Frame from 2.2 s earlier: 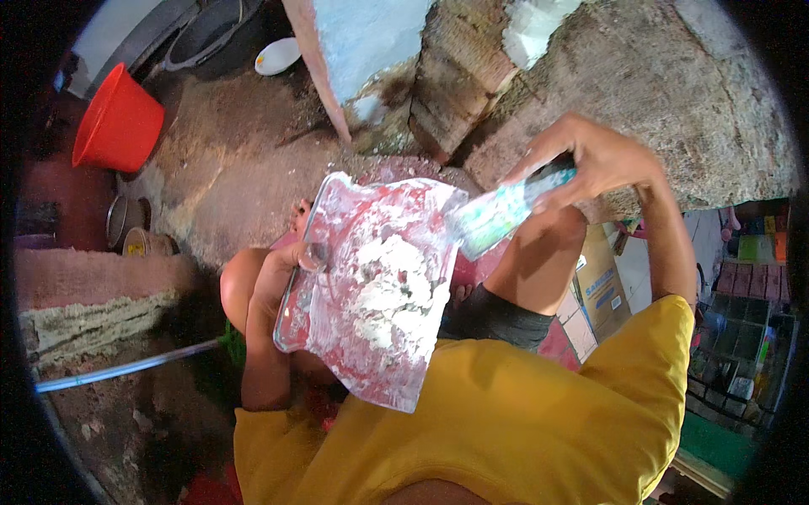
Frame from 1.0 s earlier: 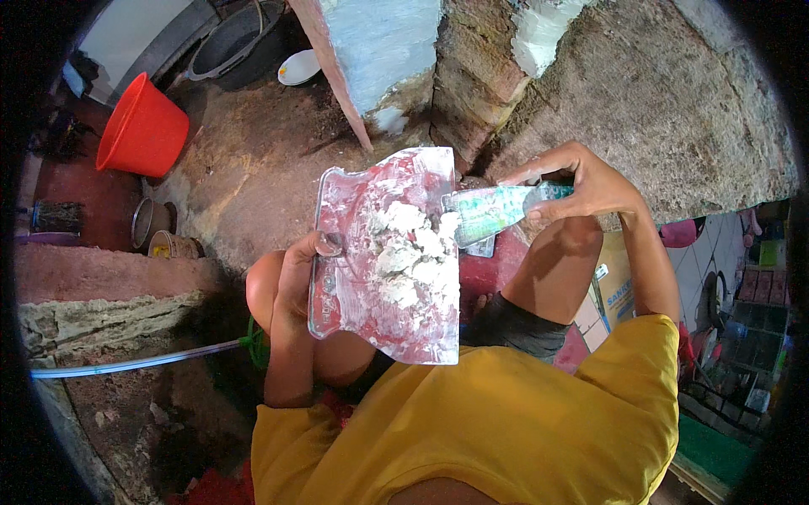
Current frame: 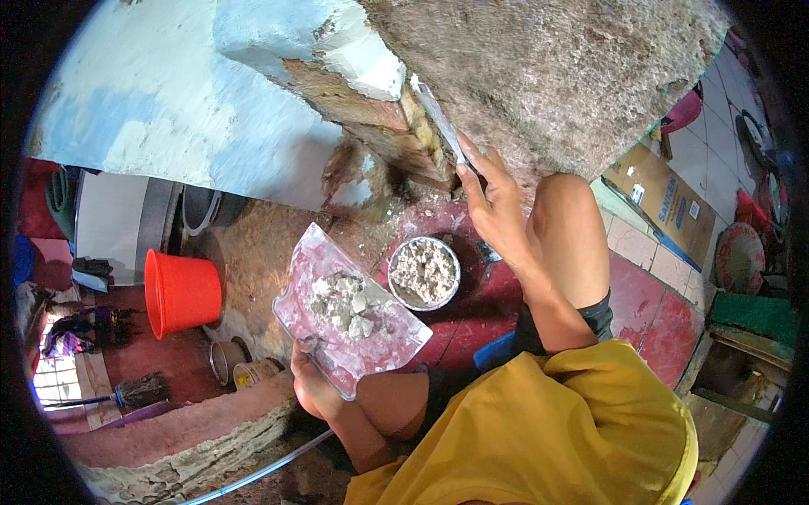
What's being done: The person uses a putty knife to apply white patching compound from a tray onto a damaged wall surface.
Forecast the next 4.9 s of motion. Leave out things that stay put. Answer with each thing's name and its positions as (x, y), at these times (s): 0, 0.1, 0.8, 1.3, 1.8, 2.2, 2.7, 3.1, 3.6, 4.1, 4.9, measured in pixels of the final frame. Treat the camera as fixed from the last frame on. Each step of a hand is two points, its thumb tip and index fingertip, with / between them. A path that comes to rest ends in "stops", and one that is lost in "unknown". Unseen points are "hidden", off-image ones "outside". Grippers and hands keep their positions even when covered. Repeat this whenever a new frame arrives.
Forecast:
red plastic tray with white compound: (344, 316) (344, 315) (348, 325) (350, 326) (352, 326) (355, 327) (368, 319) (381, 318) (370, 317) (363, 315) (339, 321)
putty knife with teal handle: (446, 130) (444, 127) (440, 119) (440, 111) (424, 118) (418, 113) (430, 99) (418, 118) (413, 124) (453, 224) (457, 186)
left hand: (301, 343)/(309, 321) (302, 341)/(311, 319) (303, 351)/(314, 333) (303, 356)/(314, 338) (305, 360)/(313, 344) (298, 353)/(315, 341) (321, 345)/(334, 336) (325, 344)/(339, 337) (332, 334)/(352, 322) (313, 340)/(326, 325) (305, 348)/(308, 324)
right hand: (463, 170)/(458, 135) (462, 166)/(457, 131) (458, 152)/(447, 115) (461, 147)/(451, 112) (433, 156)/(436, 122) (423, 142)/(425, 114) (425, 106)/(430, 89) (411, 126)/(417, 92) (410, 145)/(411, 105) (475, 248)/(449, 207) (485, 214)/(459, 189)

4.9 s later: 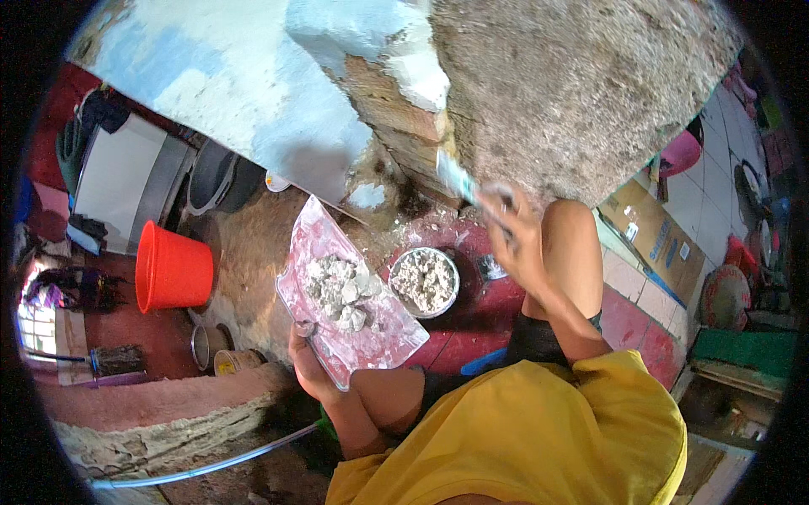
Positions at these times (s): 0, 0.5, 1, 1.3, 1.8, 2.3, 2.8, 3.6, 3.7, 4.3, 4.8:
putty knife with teal handle: (473, 192) (473, 120) (468, 114) (468, 113) (466, 121) (455, 126) (468, 131) (472, 199) (481, 151) (474, 111) (482, 120)
left hand: (305, 321)/(311, 299) (300, 321)/(308, 301) (307, 318)/(315, 296) (305, 321)/(313, 298) (304, 324)/(312, 298) (303, 321)/(313, 299) (304, 318)/(312, 300) (301, 333)/(306, 316) (302, 325)/(315, 316) stops
right hand: (493, 221)/(476, 194) (491, 150)/(472, 117) (481, 148)/(468, 111) (480, 147)/(467, 112) (478, 146)/(466, 119) (462, 153)/(459, 127) (477, 162)/(475, 135) (500, 223)/(479, 202) (501, 184)/(484, 155) (490, 145)/(470, 108) (498, 149)/(476, 114)

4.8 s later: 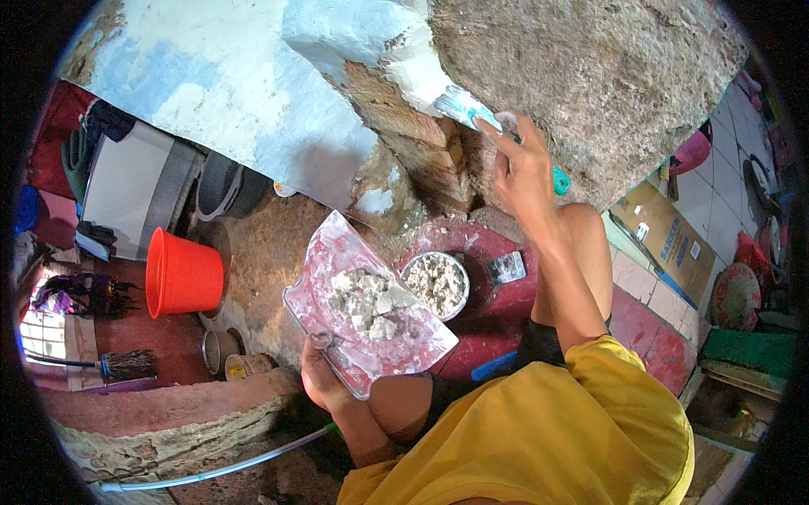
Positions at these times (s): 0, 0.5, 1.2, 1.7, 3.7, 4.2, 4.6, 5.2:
putty knife with teal handle: (488, 124) (478, 115) (477, 117) (474, 115) (467, 130) (465, 122) (471, 143) (465, 128)
right hand: (505, 153)/(481, 118) (498, 149)/(475, 114) (495, 152)/(475, 116) (491, 148)/(471, 114) (480, 158)/(473, 133) (485, 154)/(471, 126) (488, 173)/(473, 145) (484, 160)/(467, 132)

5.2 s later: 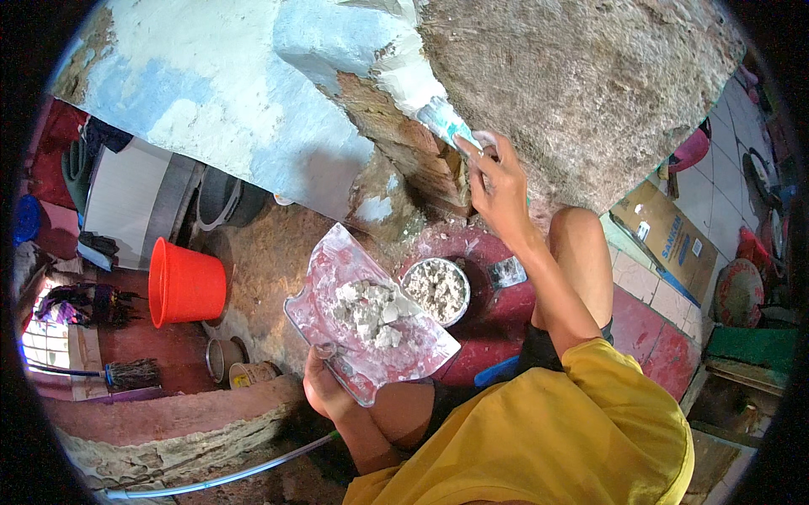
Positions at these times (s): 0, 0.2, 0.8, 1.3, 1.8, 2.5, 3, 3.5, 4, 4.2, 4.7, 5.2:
putty knife with teal handle: (460, 135) (463, 126) (459, 122) (460, 124) (456, 125) (456, 136) (461, 141) (460, 126) (459, 126) (445, 136) (390, 272) (448, 291)
right hand: (480, 166)/(463, 139) (481, 160)/(465, 131) (477, 153)/(460, 128) (478, 154)/(464, 129) (474, 157)/(462, 130) (471, 164)/(459, 140) (478, 171)/(461, 143) (479, 155)/(459, 129) (473, 166)/(457, 133) (465, 172)/(446, 142) (431, 277)/(402, 275) (480, 301)/(451, 299)

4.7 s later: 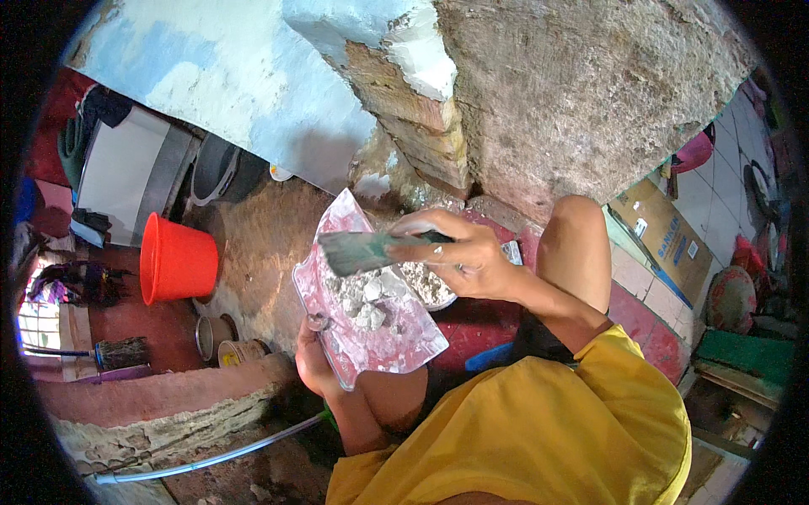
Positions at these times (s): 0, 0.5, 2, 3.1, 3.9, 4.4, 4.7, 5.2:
red plastic tray with white compound: (362, 300) (352, 295) (401, 278) (383, 282) (377, 277) (385, 280) (370, 277) (375, 279)
putty knife with teal handle: (386, 249) (444, 272) (490, 255) (453, 247) (518, 223) (489, 240) (498, 229) (492, 71)
left hand: (313, 318)/(323, 298) (309, 325)/(315, 295) (365, 309)/(376, 288) (333, 315)/(350, 279) (335, 308)/(347, 281) (348, 307)/(363, 284) (336, 308)/(353, 288) (336, 317)/(346, 294)
right hand: (428, 256)/(398, 252) (477, 284)/(447, 281) (504, 257)/(488, 235) (490, 254)/(450, 258) (553, 233)/(524, 220) (530, 256)/(483, 249) (537, 242)/(492, 234) (530, 104)/(496, 77)

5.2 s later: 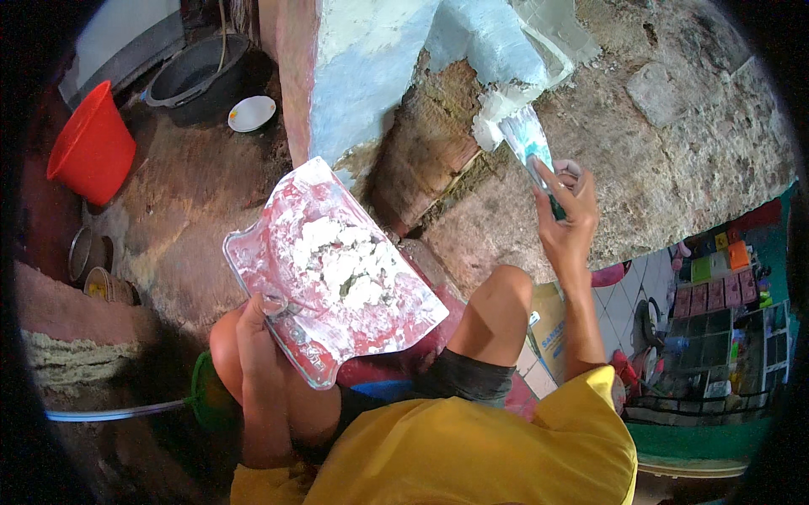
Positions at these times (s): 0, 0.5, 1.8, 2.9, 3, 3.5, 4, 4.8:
red plastic tray with white compound: (331, 275) (328, 274) (328, 274) (325, 273) (325, 272) (329, 271) (353, 273) (362, 281)
putty knife with teal handle: (537, 157) (538, 136) (551, 133) (558, 133) (552, 125) (550, 142) (423, 241) (445, 238)
left hand: (274, 299)/(290, 278) (273, 300)/(290, 286) (278, 309)/(293, 275) (278, 304)/(294, 276) (277, 307)/(292, 273) (279, 302)/(291, 273) (277, 293)/(308, 256) (286, 303)/(313, 273)
right hand: (545, 194)/(541, 163) (539, 161)/(535, 131) (564, 165)/(547, 125) (566, 167)/(559, 129) (559, 161)/(554, 125) (550, 170)/(552, 143) (453, 256)/(427, 241) (477, 255)/(456, 243)

